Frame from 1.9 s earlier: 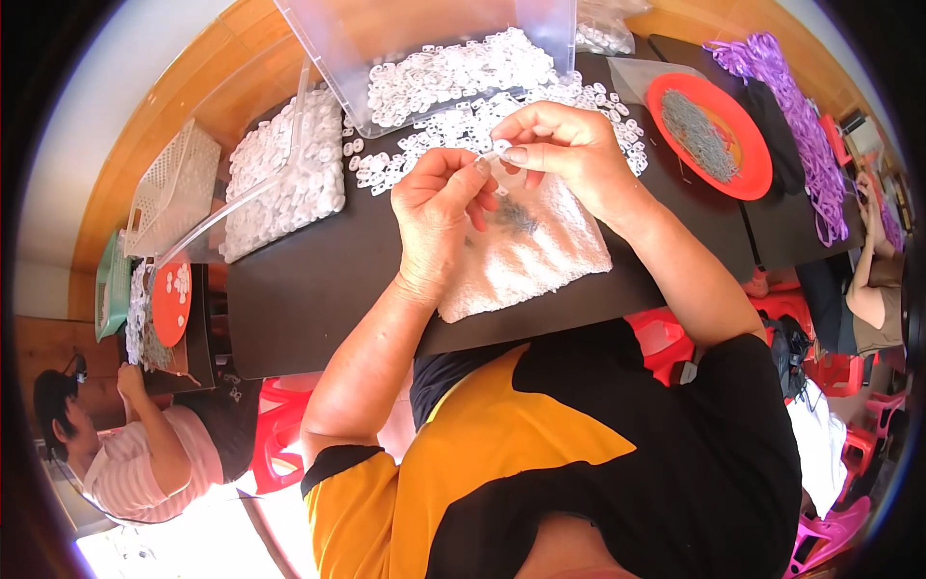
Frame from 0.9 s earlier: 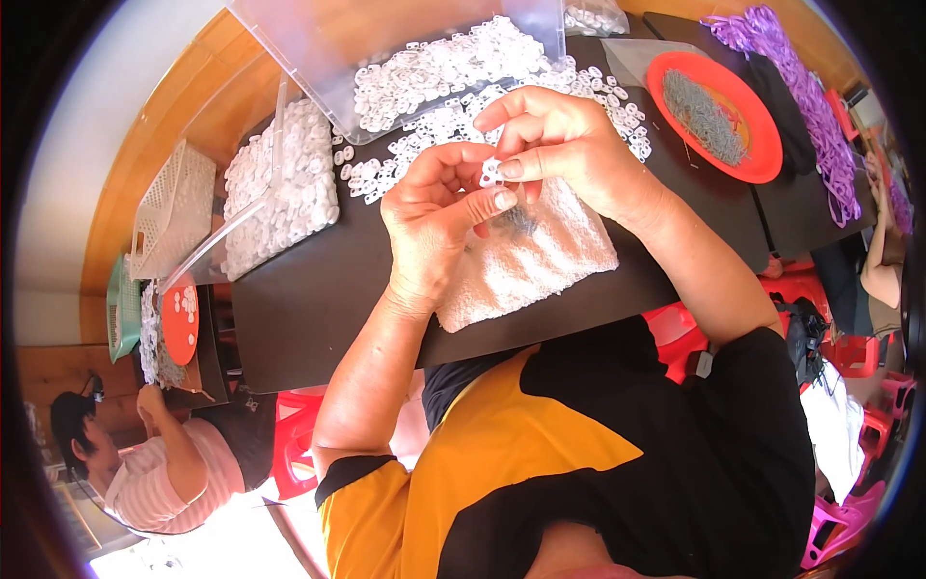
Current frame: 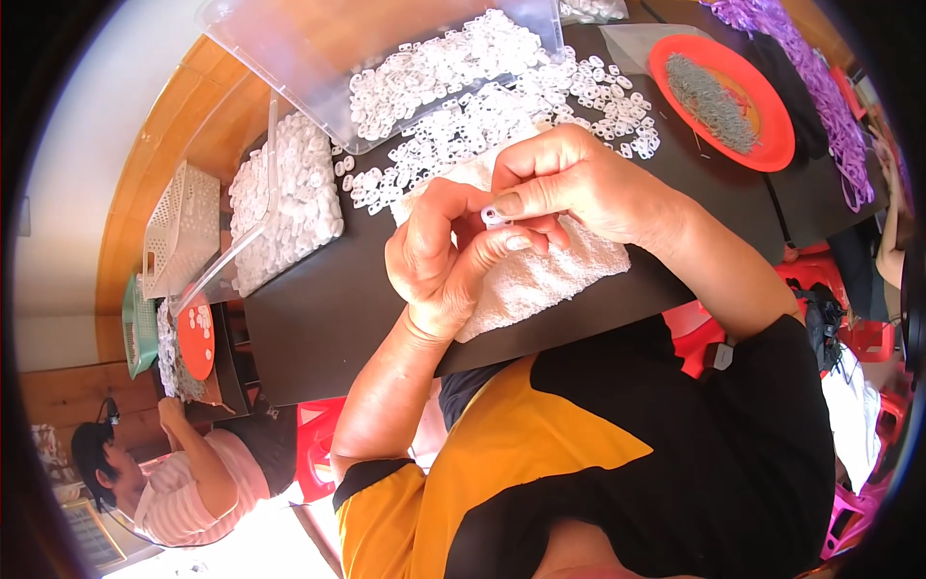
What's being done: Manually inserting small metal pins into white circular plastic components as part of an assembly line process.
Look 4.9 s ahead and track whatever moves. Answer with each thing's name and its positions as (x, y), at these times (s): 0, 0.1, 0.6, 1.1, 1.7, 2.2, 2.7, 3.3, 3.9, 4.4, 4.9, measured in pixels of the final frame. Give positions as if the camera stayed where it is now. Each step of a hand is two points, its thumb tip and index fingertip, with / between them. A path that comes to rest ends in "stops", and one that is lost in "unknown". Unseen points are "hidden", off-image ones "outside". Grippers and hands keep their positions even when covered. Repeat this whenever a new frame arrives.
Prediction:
white oval plastic cap: (493, 216) (490, 217) (483, 191) (488, 196) (493, 201) (334, 179) hidden hidden hidden hidden hidden
left hand: (523, 235)/(490, 207) (524, 237)/(487, 209) (508, 212)/(482, 185) (505, 210)/(481, 191) (512, 213)/(485, 196) (355, 174)/(326, 173) (306, 203)/(296, 193) (434, 239)/(427, 233) (455, 197)/(444, 190) (455, 196)/(448, 188) (458, 184)/(454, 189)
right hand: (493, 206)/(511, 226) (492, 207)/(508, 227) (490, 176)/(506, 204) (491, 182)/(508, 203) (493, 187)/(509, 202) (499, 149)/(506, 165) (491, 166)/(501, 173) (484, 173)/(490, 167) (490, 170)/(488, 168) (488, 160)/(487, 155) (492, 154)/(488, 152)

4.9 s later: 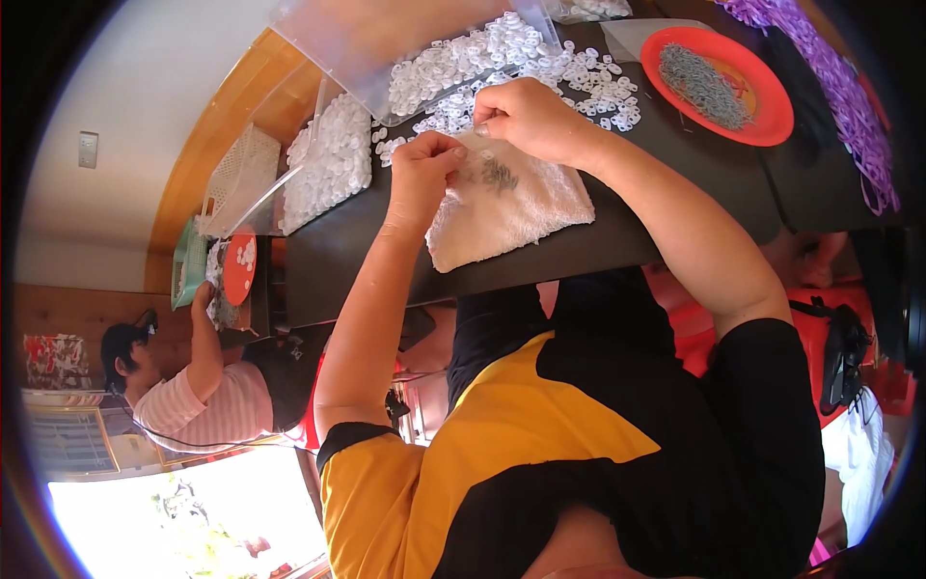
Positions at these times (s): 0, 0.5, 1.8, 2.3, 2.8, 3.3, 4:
small white plastic insert: hidden hidden hidden (487, 154) hidden hidden (481, 127)
left hand: (464, 151)/(462, 155) (462, 135)/(470, 142) (474, 119)/(484, 126) (478, 132)/(480, 138) (476, 129)/(487, 139) (492, 158)/(488, 153) (483, 129)/(485, 130)
right hand: (487, 125)/(486, 125) (484, 134)/(481, 132) (502, 109)/(492, 103) (495, 118)/(498, 121) (496, 122)/(493, 117) (516, 125)/(510, 118) (490, 122)/(488, 120)

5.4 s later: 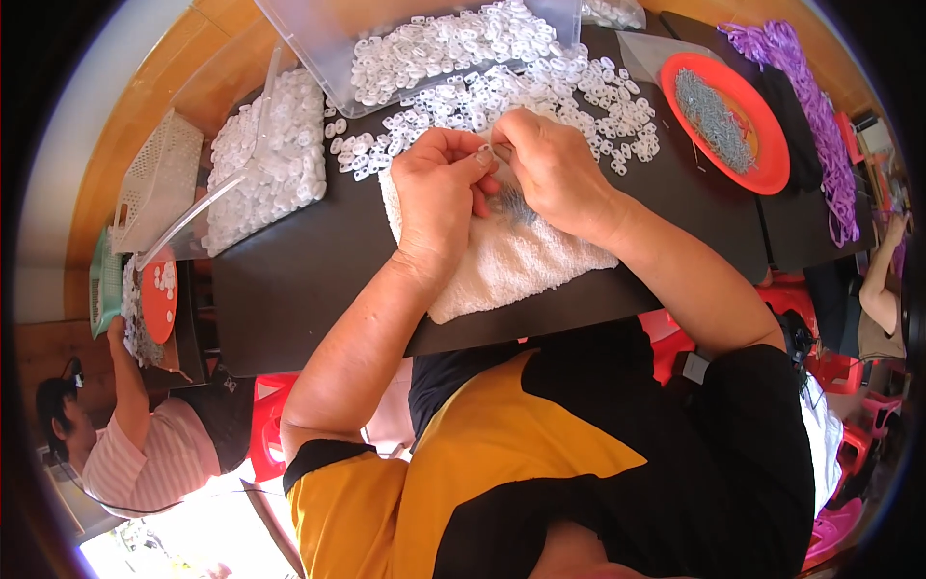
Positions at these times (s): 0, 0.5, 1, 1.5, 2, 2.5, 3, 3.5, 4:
small white plastic insert: (485, 151) (477, 132) hidden hidden hidden hidden hidden (485, 136) (487, 133)
left hand: (488, 150)/(485, 147) (472, 134)/(473, 133) (478, 144)/(478, 149) (466, 133)/(469, 133) (484, 146)/(486, 144) (486, 149)/(489, 146) (476, 139)/(477, 135) (479, 141)/(479, 135) (485, 138)/(485, 131)
right hand: (510, 150)/(506, 139) (517, 134)/(510, 126) (502, 147)/(498, 140) (602, 63)/(601, 62) (570, 82)/(560, 76) (585, 106)/(578, 95) (536, 133)/(534, 129) (554, 143)/(542, 136) (520, 133)/(507, 123)

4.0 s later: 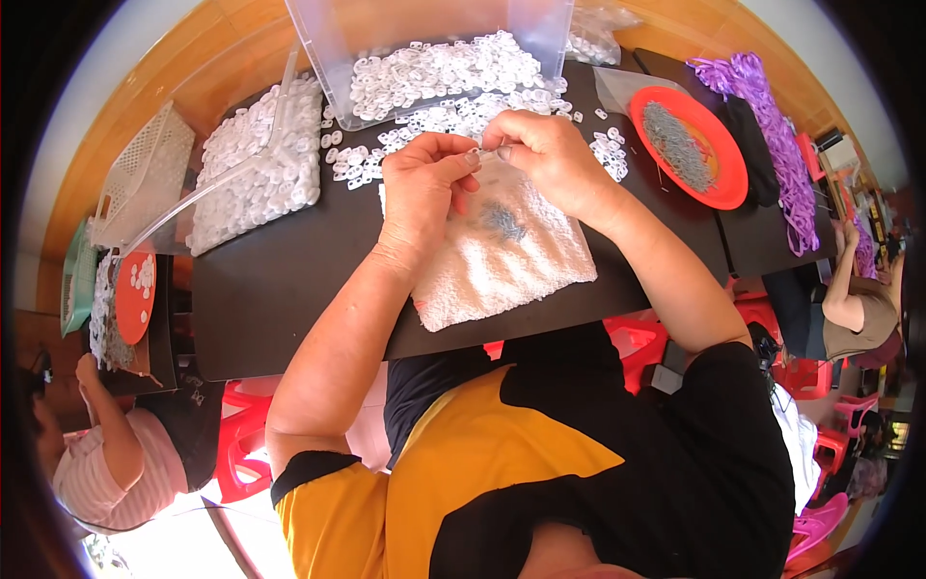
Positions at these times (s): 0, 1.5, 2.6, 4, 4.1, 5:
white oval plastic cap: (502, 151) (494, 174) (503, 150) stops
left hand: (474, 156)/(473, 150) (474, 166)/(471, 163) (470, 161)/(466, 155) (481, 162)/(474, 155) (480, 161)/(473, 155) (505, 171)/(491, 146)

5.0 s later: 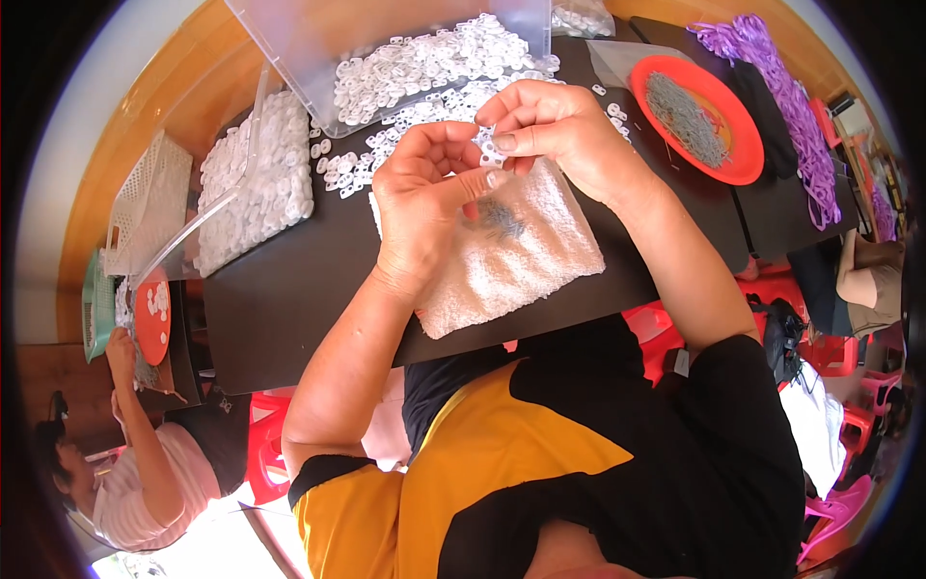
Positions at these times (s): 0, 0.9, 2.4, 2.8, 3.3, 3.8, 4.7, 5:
white oval plastic cap: (489, 145) (492, 175) hidden hidden hidden hidden hidden hidden
left hand: (494, 165)/(477, 140) (506, 189)/(485, 168) (159, 104)/(145, 106) (383, 150)/(382, 142) (476, 156)/(483, 167) (471, 127)/(483, 146) (460, 138)/(456, 128) (458, 137)/(452, 133)
right hand: (501, 139)/(485, 128) (489, 160)/(508, 186) (508, 147)/(502, 148) (497, 168)/(492, 166) (501, 149)/(506, 148) (510, 130)/(507, 127) (517, 146)/(518, 143) (519, 106)/(525, 109)

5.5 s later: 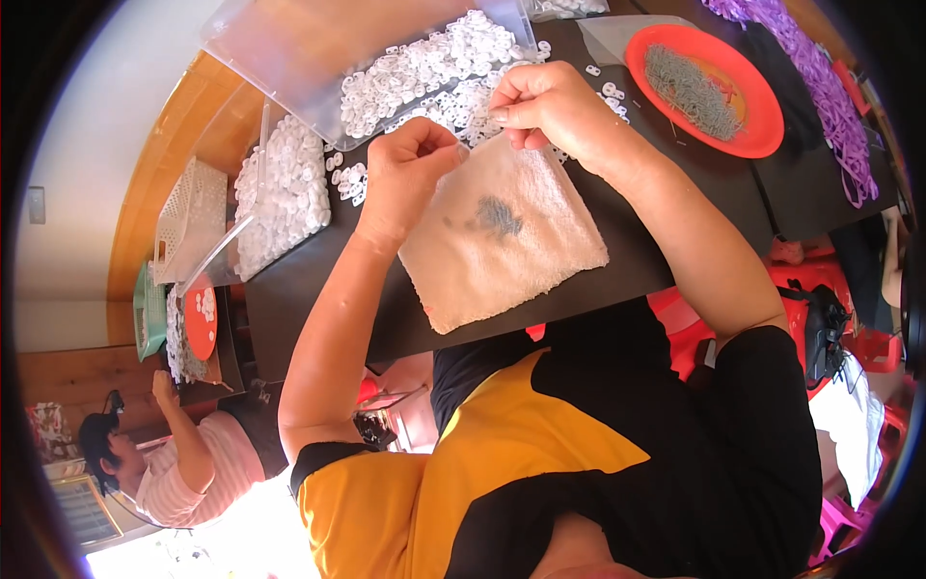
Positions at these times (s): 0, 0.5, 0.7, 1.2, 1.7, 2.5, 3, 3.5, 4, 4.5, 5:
small white plastic insert: (466, 149) (457, 186) (457, 177) (458, 151) (457, 150) (455, 150) (461, 155) (459, 157) (463, 158) (465, 166) (460, 160)
left hand: (457, 155)/(452, 152) (443, 190)/(444, 178) (459, 194)/(457, 184) (455, 153)/(453, 147) (474, 161)/(465, 157) (448, 157)/(451, 157) (458, 161)/(460, 162) (458, 162)/(460, 165) stops
right hand: (495, 115)/(497, 120) (490, 130)/(492, 135) (485, 141)/(487, 147) (477, 131)/(476, 133) (473, 145)/(474, 149) (479, 143)/(479, 142) (488, 151)/(480, 147) (482, 153)/(474, 150) (488, 164)/(482, 152) (486, 180)/(485, 166) (493, 144)/(484, 144)

